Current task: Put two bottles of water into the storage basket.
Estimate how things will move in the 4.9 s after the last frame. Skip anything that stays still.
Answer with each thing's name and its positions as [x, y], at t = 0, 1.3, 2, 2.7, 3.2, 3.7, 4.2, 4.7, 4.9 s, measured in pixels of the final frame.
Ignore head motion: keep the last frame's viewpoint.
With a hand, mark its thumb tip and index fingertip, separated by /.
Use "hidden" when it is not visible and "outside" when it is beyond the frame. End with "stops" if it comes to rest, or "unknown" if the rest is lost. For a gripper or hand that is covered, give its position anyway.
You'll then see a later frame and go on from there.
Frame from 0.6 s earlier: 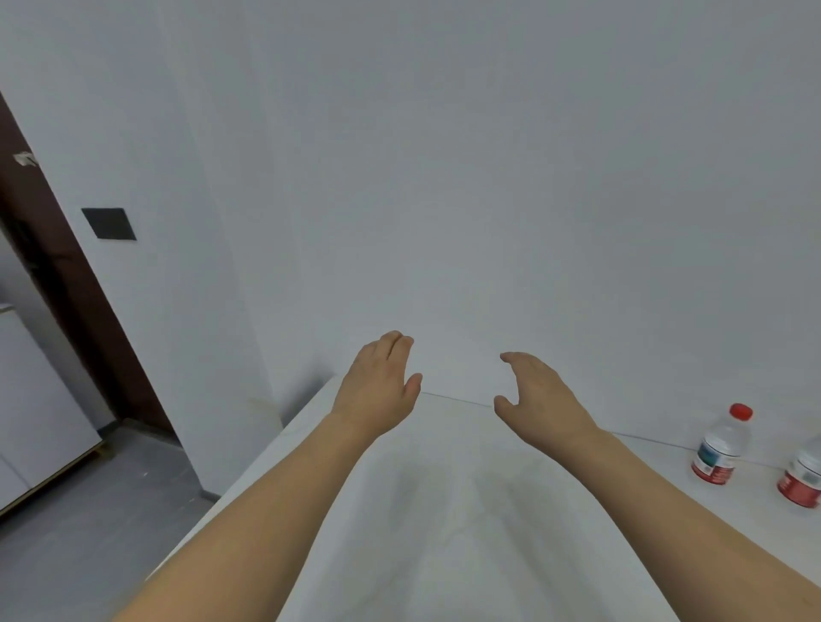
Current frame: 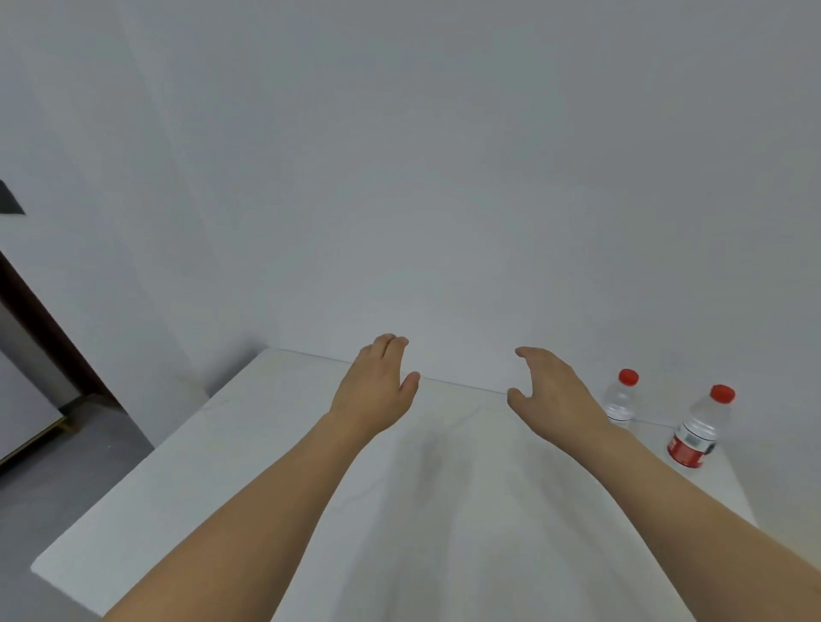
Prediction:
red-capped water bottle: [620, 404] [627, 412] [613, 445] [489, 433] [100, 452] outside outside outside outside
red-capped water bottle: [699, 428] [701, 423] [684, 466] [599, 428] [273, 419] [5, 401] outside outside outside
left hand: [414, 370]/[402, 339] [640, 390]/[634, 389] [620, 406]/[613, 413] [492, 368]/[485, 379] [70, 371]/[94, 379] outside outside outside outside
right hand: [513, 385]/[520, 345] [701, 382]/[707, 385] [683, 414]/[688, 427] [591, 361]/[590, 373] [229, 349]/[263, 356] outside outside outside outside

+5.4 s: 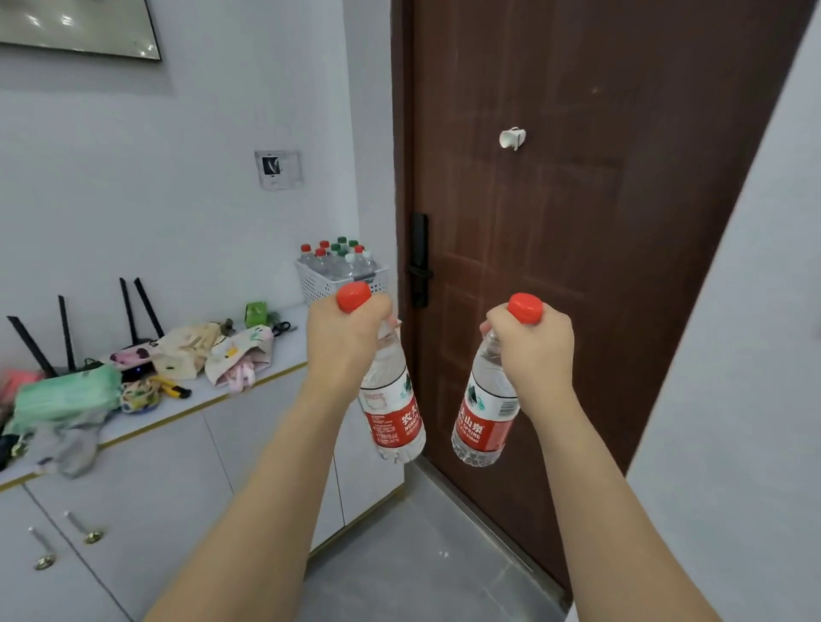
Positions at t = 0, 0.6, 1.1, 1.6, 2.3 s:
red-capped water bottle: [385, 382] [311, 242] [298, 217] [316, 249] [326, 269]
red-capped water bottle: [491, 387] [379, 249] [340, 244] [338, 261] [343, 278]
left hand: [387, 309]/[376, 323] [293, 204]/[293, 208] [288, 191]/[287, 194] [319, 227]/[317, 231] [331, 271]/[333, 264]
right hand: [497, 315]/[490, 328] [382, 210]/[382, 218] [343, 215]/[343, 215] [336, 234]/[336, 235] [329, 262]/[349, 242]

